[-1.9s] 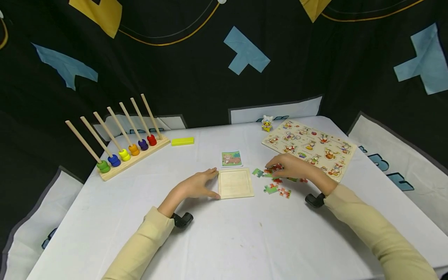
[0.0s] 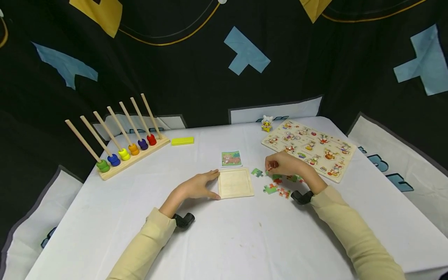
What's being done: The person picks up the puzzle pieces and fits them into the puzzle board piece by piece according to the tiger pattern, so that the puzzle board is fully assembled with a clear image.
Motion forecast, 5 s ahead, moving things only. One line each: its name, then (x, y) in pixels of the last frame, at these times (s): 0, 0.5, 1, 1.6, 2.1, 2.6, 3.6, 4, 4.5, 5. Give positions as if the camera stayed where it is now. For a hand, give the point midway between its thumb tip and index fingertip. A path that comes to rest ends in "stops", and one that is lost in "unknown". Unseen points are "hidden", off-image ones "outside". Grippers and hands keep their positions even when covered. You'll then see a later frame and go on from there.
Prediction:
green and orange corner jigsaw piece: (269, 171) (264, 169) (251, 176) (237, 176) (229, 176) (225, 178) stops
right hand: (262, 170) (258, 167) (246, 173) (232, 172) (223, 172) (222, 175) (222, 176) (223, 177) (239, 165) (251, 158)

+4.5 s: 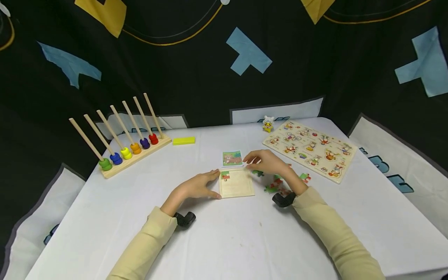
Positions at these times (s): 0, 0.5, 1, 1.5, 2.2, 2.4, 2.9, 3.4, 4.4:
right hand: (240, 165) (252, 158) (265, 166) (276, 163) (283, 162) (282, 163) (273, 171) (265, 186) (259, 180)

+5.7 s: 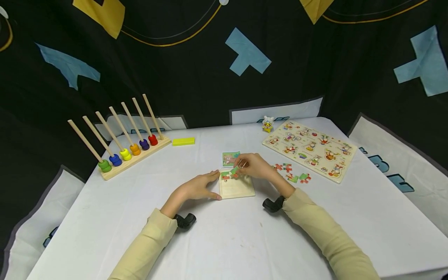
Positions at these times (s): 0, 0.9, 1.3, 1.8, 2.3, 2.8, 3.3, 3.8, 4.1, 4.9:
right hand: (231, 169) (227, 170) (228, 173) (230, 173) (230, 174) (230, 174) (235, 168) (251, 172) (250, 172) (248, 164)

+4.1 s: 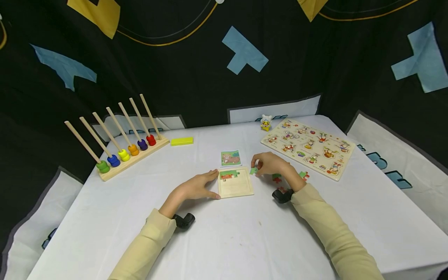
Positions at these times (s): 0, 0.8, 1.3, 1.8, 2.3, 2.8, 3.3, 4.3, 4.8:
green and blue corner jigsaw piece: (254, 170) (251, 166) (243, 168) (240, 172) stops
right hand: (249, 171) (246, 163) (237, 167) (235, 169) (237, 171) (235, 173) stops

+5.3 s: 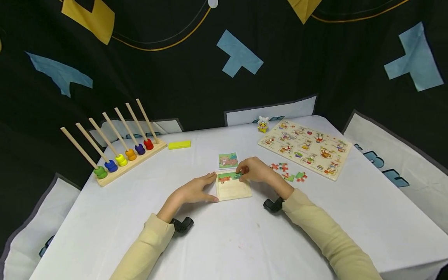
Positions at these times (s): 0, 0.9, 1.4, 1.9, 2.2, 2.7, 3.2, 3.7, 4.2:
orange and white jigsaw piece: (281, 192) (281, 192) (281, 192) (281, 192) (281, 192) (281, 191) (280, 188) (264, 189) (244, 184)
right hand: (233, 177) (247, 164) (262, 159) (269, 168) (271, 186) (273, 191) (273, 189) (256, 185) (238, 180)

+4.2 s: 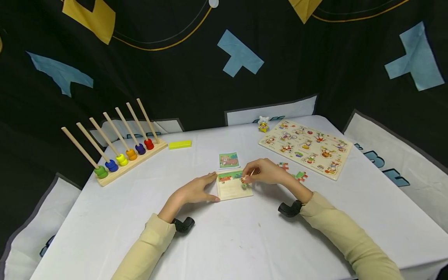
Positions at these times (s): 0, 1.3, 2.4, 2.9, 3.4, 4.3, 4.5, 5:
orange and white jigsaw piece: (244, 184) (223, 183) stops
right hand: (239, 179) (219, 182) (218, 184) (218, 184) (219, 185) (240, 172) (247, 169) (260, 161)

